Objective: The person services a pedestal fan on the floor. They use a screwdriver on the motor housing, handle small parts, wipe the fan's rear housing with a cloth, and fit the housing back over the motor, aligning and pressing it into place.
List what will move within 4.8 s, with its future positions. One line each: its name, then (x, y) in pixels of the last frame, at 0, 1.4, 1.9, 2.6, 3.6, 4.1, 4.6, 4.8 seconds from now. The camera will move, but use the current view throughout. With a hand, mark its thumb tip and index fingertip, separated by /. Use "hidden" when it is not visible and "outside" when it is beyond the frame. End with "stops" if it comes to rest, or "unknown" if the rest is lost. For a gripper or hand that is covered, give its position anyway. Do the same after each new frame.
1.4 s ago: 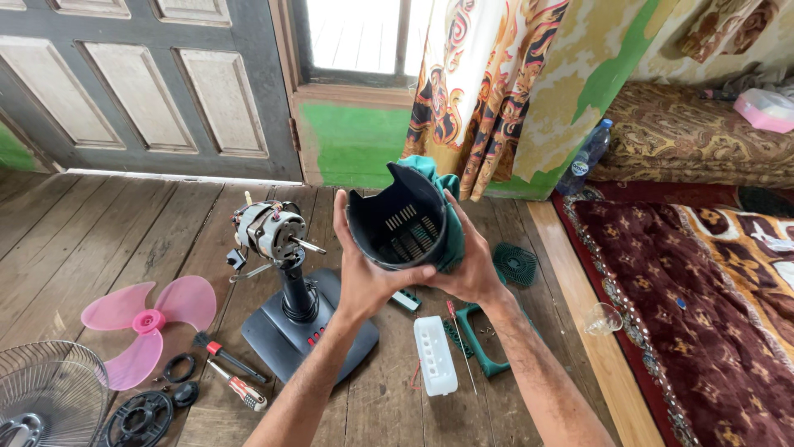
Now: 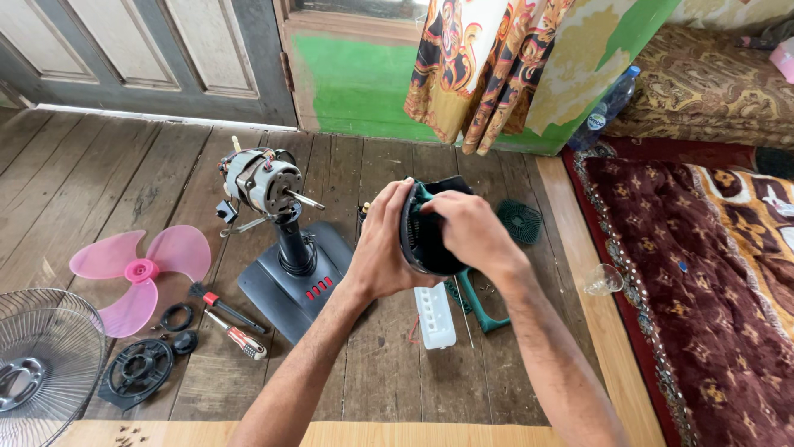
black plastic rear motor housing: (433, 233) (432, 228) (401, 239) (352, 276) (311, 291) (311, 282) (318, 275) (317, 276)
teal cleaning cloth: (424, 195) hidden (393, 221) (401, 276) (385, 298) stops
black spray bottle with gold nozzle: (362, 217) (362, 217) (362, 217) (362, 217) (362, 217) (363, 210) (372, 203) (389, 201)
left hand: (442, 277)/(404, 181) (432, 277)/(398, 188) (412, 284)/(371, 202) (360, 318)/(321, 245) (330, 322)/(269, 273) (331, 311)/(269, 266) (338, 302)/(283, 257) (333, 295)/(288, 255)
right hand: (440, 221)/(425, 206) (420, 243)/(417, 234) (393, 244)/(382, 231) (378, 257)/(378, 262) (371, 233)/(380, 218) (358, 216)/(370, 200) (379, 195)/(379, 193) (402, 185)/(392, 180)

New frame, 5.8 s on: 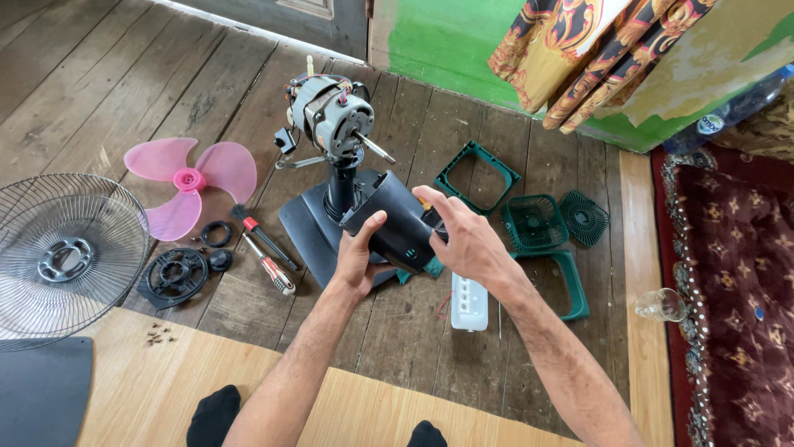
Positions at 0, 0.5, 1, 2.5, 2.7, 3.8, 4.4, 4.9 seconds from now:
black plastic rear motor housing: (395, 225) (388, 227) (387, 229) (404, 211) (412, 214) (423, 221) stops
black spray bottle with gold nozzle: (434, 220) (411, 230) (404, 229) (429, 216) (442, 209) (455, 202) (475, 220) (480, 209)
left hand: (380, 216)/(375, 206) (375, 219)/(374, 208) (382, 221)/(377, 209) (393, 200)/(393, 194) (397, 204)/(399, 197) (411, 228)/(417, 211) (404, 225)/(415, 212) (402, 231)/(416, 207)
right hand: (431, 236)/(418, 187) (423, 241)/(411, 196) (416, 239)/(406, 195) (441, 226)/(428, 192) (452, 221)/(440, 184) (458, 217)/(452, 181) (470, 185)/(465, 202) (471, 178)/(483, 226)

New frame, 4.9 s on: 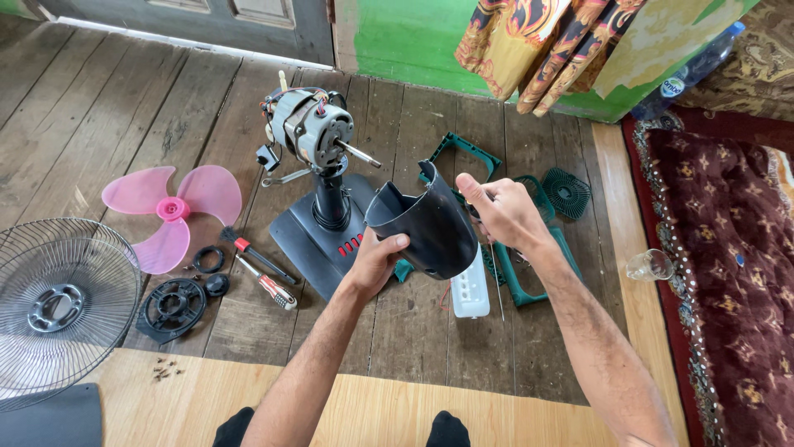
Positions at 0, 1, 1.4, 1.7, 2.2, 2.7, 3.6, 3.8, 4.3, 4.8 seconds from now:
black plastic rear motor housing: (424, 223) (411, 210) (409, 204) (408, 197) (406, 193) (406, 196) (414, 219) (412, 215) (407, 224) (371, 240)
black spray bottle with gold nozzle: (481, 214) (502, 220) (501, 218) (491, 218) (480, 217) (480, 219) (478, 224) (468, 229) (438, 203) (413, 191)
left hand: (404, 238)/(412, 212) (399, 219)/(400, 199) (398, 209)/(401, 197) (402, 202)/(397, 190) (405, 195)/(395, 188) (413, 200)/(405, 198) (436, 242)/(381, 192) (425, 238)/(384, 185) (420, 264)/(372, 193) (391, 279)/(334, 216)
right hand: (463, 179)/(479, 222) (440, 204)/(469, 211) (435, 202)/(467, 210) (422, 209)/(455, 214) (413, 214)/(447, 216) (415, 207)/(445, 214) (413, 220)/(446, 220) (407, 221)/(436, 223) (406, 192)/(420, 202) (402, 198)/(408, 168)

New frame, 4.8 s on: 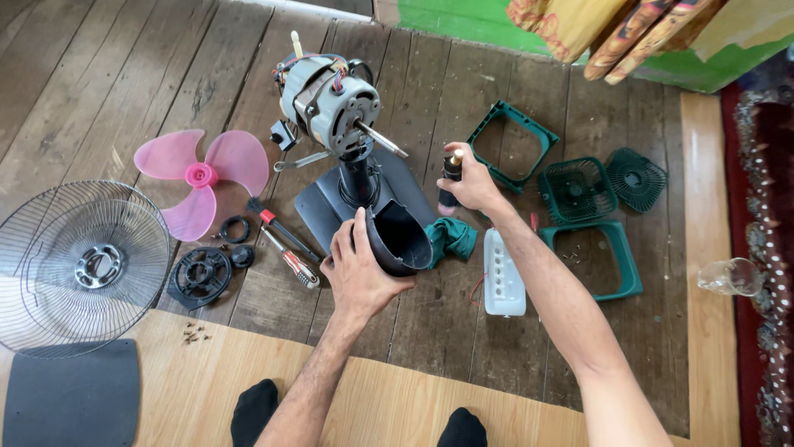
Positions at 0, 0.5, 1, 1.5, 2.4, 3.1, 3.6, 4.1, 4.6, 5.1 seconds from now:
black plastic rear motor housing: (397, 238) (377, 240) (381, 242) (362, 248) (287, 255) (282, 256) (332, 276) (354, 284) (383, 298) (352, 275)
teal cleaning cloth: (450, 238) (450, 238) (450, 238) (441, 244) (308, 237) (308, 250) (336, 234) (326, 267) (357, 255) (340, 257)
black spray bottle with gold nozzle: (450, 181) (434, 166) (439, 172) (432, 179) stops
left hand: (416, 282)/(357, 209) (399, 282)/(334, 218) (403, 283)/(339, 219) (391, 281)/(315, 229) (297, 253)/(293, 238) (286, 264)/(280, 244) (295, 277)/(318, 256) (317, 268)/(341, 260) (332, 247)/(337, 246) (288, 220)/(311, 250)
right hand: (438, 184)/(447, 149) (426, 174)/(435, 143) (428, 189)/(448, 153) (449, 242)/(453, 230) (311, 270)/(299, 234) (300, 283)/(309, 214) (330, 222)/(333, 207) (308, 277)/(304, 242) (334, 237)/(353, 241) (350, 307)/(338, 265)

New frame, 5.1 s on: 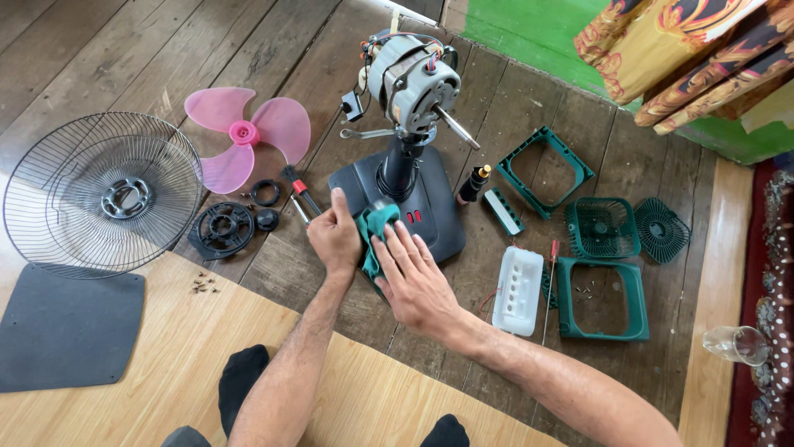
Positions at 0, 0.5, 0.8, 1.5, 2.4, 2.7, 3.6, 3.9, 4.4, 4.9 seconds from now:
black plastic rear motor housing: (382, 255) (402, 262) (397, 258) (420, 258) (426, 241) (429, 219) (436, 196) (440, 211) (427, 208) (459, 213)
teal cleaning cloth: (377, 233) (416, 221) (421, 224) (451, 218) (438, 232) (484, 227) (460, 249) (488, 204) (485, 203) (531, 202)
left hand: (336, 189)/(348, 223) (352, 202)/(353, 241) (336, 201)/(344, 238) (358, 206)/(368, 229) (407, 203)/(401, 224) (380, 198)/(395, 208) (409, 203)/(439, 193) (424, 221)/(452, 212) (421, 219)/(454, 211) (416, 214)/(440, 210)
right hand: (379, 282)/(378, 239) (419, 232)/(420, 199) (424, 243)/(420, 211) (453, 225)/(439, 218) (448, 259)/(453, 228) (482, 241)/(491, 227) (450, 255)/(465, 250) (488, 228)/(495, 202) (477, 224)/(498, 185) (529, 205)/(520, 206)

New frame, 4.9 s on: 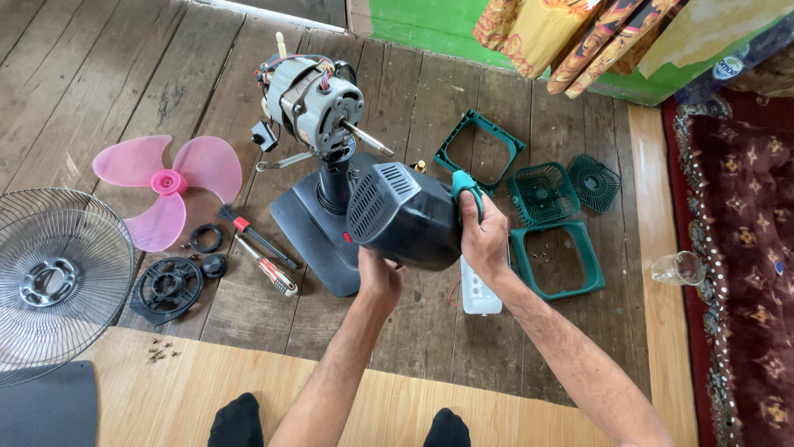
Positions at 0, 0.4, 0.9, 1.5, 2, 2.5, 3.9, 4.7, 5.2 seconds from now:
black plastic rear motor housing: (404, 217) (400, 222) (421, 231) (395, 238) (408, 253) (417, 270) (368, 261) (218, 209) (72, 69)
teal cleaning cloth: (466, 192) (438, 213) (389, 228) (407, 216) (408, 224) (410, 235) (412, 247) stops
left hand: (364, 227)/(388, 217) (410, 253)/(355, 179) (401, 241)/(374, 195) (415, 274)/(359, 204) (419, 291)/(377, 220) (417, 313)/(396, 240) (366, 307)/(319, 240) (158, 305)/(110, 116) outside
right hand: (463, 196)/(458, 198) (437, 220)/(446, 213) (371, 266)/(365, 231) (408, 204)/(402, 195) (407, 209)/(399, 210) (405, 224)/(398, 235) (408, 246)/(397, 220) (290, 203)/(280, 193) (176, 48)/(158, 21)

